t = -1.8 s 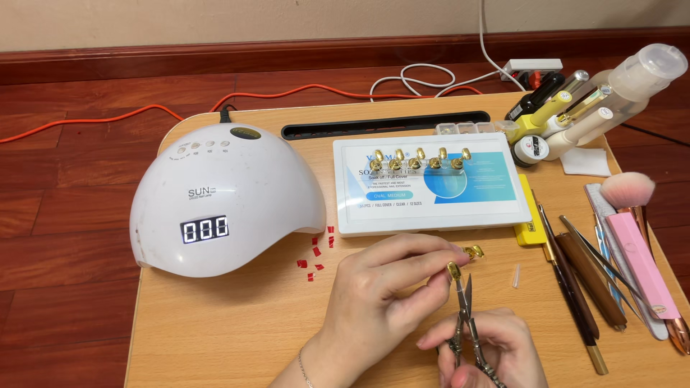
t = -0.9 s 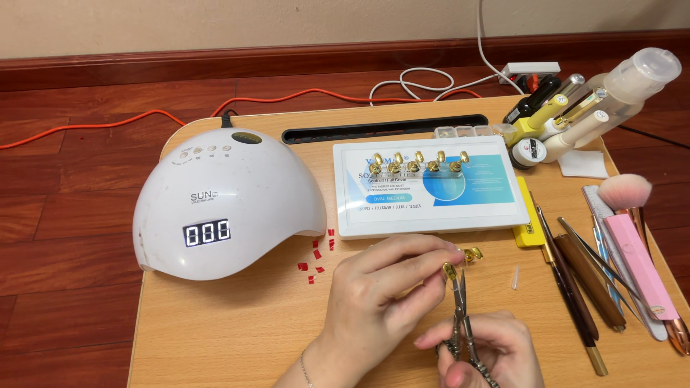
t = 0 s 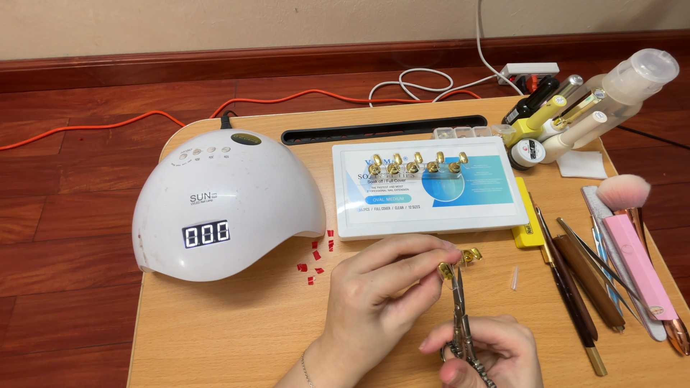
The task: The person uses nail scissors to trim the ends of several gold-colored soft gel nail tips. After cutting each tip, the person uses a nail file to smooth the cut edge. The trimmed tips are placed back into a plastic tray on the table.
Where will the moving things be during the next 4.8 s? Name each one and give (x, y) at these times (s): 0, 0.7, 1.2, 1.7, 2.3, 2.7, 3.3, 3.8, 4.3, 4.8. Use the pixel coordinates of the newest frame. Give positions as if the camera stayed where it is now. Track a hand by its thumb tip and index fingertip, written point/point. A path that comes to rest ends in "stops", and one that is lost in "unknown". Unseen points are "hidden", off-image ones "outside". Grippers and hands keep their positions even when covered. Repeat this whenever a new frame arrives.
ornate metal nail scissors: (460, 321) (467, 324) (460, 331) (464, 330) (466, 330) (468, 331) (470, 331) (469, 332) (471, 344) (468, 320)
right hand: (440, 372)/(425, 349) (451, 377)/(422, 344) (426, 381)/(429, 352) (430, 376)/(437, 347) (436, 376)/(439, 351) (441, 376)/(443, 349) (438, 373)/(445, 354) (437, 371)/(451, 359) outside/(448, 362) (433, 354)/(437, 349)

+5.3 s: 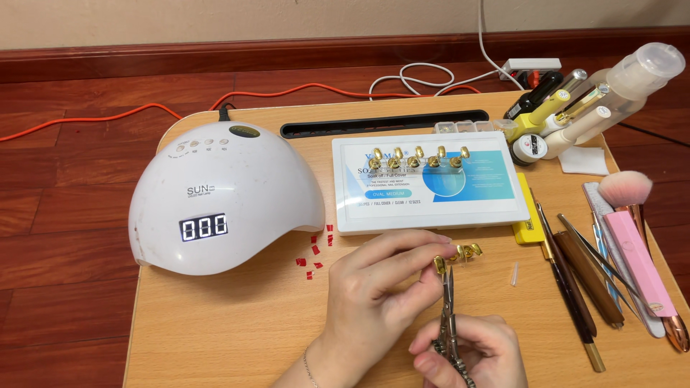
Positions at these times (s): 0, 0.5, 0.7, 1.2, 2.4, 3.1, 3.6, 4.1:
ornate metal nail scissors: (448, 321) (448, 321) (449, 321) (447, 318) (554, 306) (536, 295) (526, 298) (517, 333)
gold nail tip on stand: (458, 254) (458, 254) (458, 254) (458, 254) (458, 254) (458, 254) (464, 258) (471, 262)
left hand: (434, 262)/(450, 252) (434, 262)/(448, 249) (432, 260)/(448, 249) (432, 258)/(444, 249) (438, 265)/(443, 256) (438, 272)/(442, 243) (444, 259)/(451, 261) (464, 266)/(475, 258)
right hand: (413, 354)/(419, 354) (411, 355)/(418, 353) (412, 353)/(420, 356) (410, 353)/(424, 354) (522, 305)/(511, 299) (504, 300)/(498, 294) (497, 301)/(492, 295) (485, 364)/(485, 341)

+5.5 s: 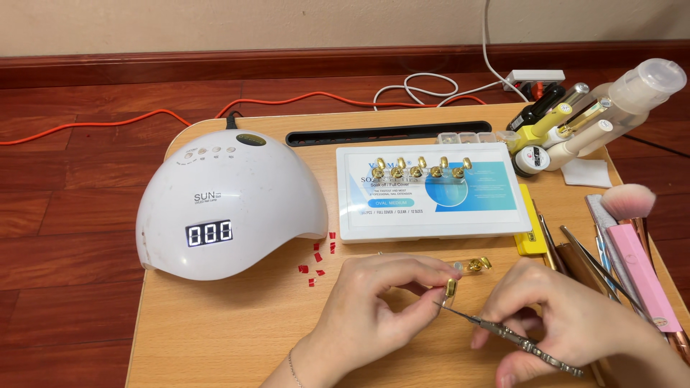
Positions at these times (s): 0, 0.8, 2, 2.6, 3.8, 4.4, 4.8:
ornate metal nail scissors: (505, 333) (505, 321) (495, 328) (440, 323) (442, 322) (443, 322) (445, 339)
gold nail tip on stand: (451, 288) (448, 285) (436, 271) (428, 273) stops
left hand: (442, 292)/(452, 286) (439, 288)/(448, 283) (429, 271)/(432, 270) (423, 274)/(430, 272) stops
right hand: outside/(477, 357) (501, 380)/(484, 344) (464, 372)/(456, 343) (405, 363)/(403, 348) (411, 360)/(416, 354) (409, 354)/(417, 354) (409, 377)/(412, 350)

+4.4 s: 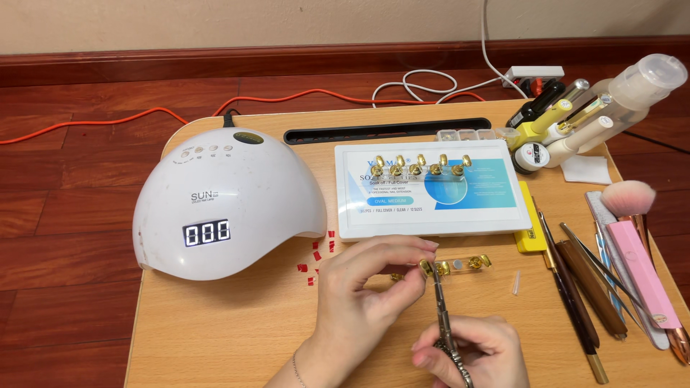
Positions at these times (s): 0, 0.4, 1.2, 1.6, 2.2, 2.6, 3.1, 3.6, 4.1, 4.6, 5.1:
ornate metal nail scissors: (444, 321) (447, 338) (453, 329) (453, 329) (454, 330) (452, 327) (450, 326) (449, 325) (512, 314) (585, 297) (583, 298)
gold nail tip on stand: (426, 267) (429, 268) (432, 267) (432, 269) (429, 269) (428, 267) (426, 266) (428, 266) (446, 272) hidden hidden
left hand: (421, 268)/(427, 266) (422, 270)/(430, 269) (422, 270)/(431, 266) (423, 272)/(429, 265) (423, 272)/(426, 265) (424, 269)/(424, 264) (422, 267)/(422, 262) (423, 269)/(425, 261) (440, 274)/(449, 264) (463, 266)/(456, 271) (459, 276)/(462, 251)
right hand: (410, 353)/(418, 354) (410, 377)/(414, 350) (422, 371)/(429, 350) (420, 369)/(429, 353) (422, 368)/(432, 355) (418, 363)/(437, 357) (418, 359)/(437, 358) (419, 362)/(436, 362) (466, 323)/(479, 275) (539, 295)/(544, 272) (540, 295)/(542, 273)

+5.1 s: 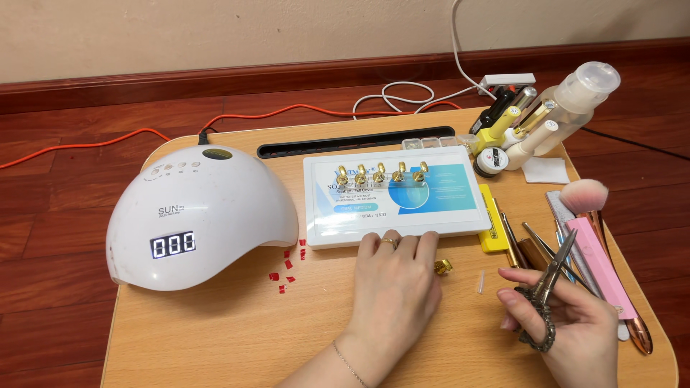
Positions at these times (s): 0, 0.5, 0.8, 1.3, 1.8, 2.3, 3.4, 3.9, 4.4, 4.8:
ornate metal nail scissors: (541, 293) (536, 288) (535, 303) (466, 340) (455, 330) (459, 320) (422, 327) stops
gold nail tip on stand: (443, 267) (445, 267) (446, 267) (402, 281) (403, 288) (401, 288) (391, 277) stops
left hand: (426, 277)/(426, 253) (426, 275)/(437, 268) (446, 275)/(450, 265) (398, 281)/(408, 267) (402, 289)/(411, 276) (398, 287)/(408, 274) (387, 274)/(392, 269) stops
right hand: (503, 292)/(504, 271) (499, 297)/(500, 275) (500, 318)/(496, 285) (462, 377)/(443, 349) (453, 376)/(423, 347) (458, 372)/(433, 338) (395, 364)/(396, 357) (388, 365)/(392, 359) (386, 364)/(393, 350) (389, 363)/(397, 353)

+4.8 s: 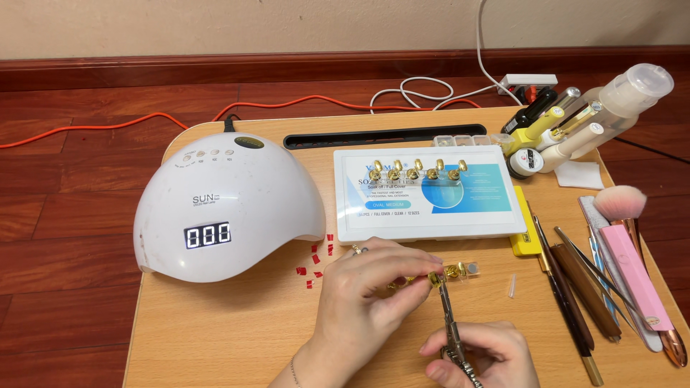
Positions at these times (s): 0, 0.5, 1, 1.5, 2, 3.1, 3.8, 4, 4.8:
right hand: (420, 365)/(427, 355) (431, 376)/(423, 364) (420, 377)/(423, 359) (423, 378)/(423, 358) (420, 376)/(427, 358) (429, 379)/(432, 356) (436, 376)/(438, 350) (437, 375)/(441, 353) (434, 369)/(444, 356)

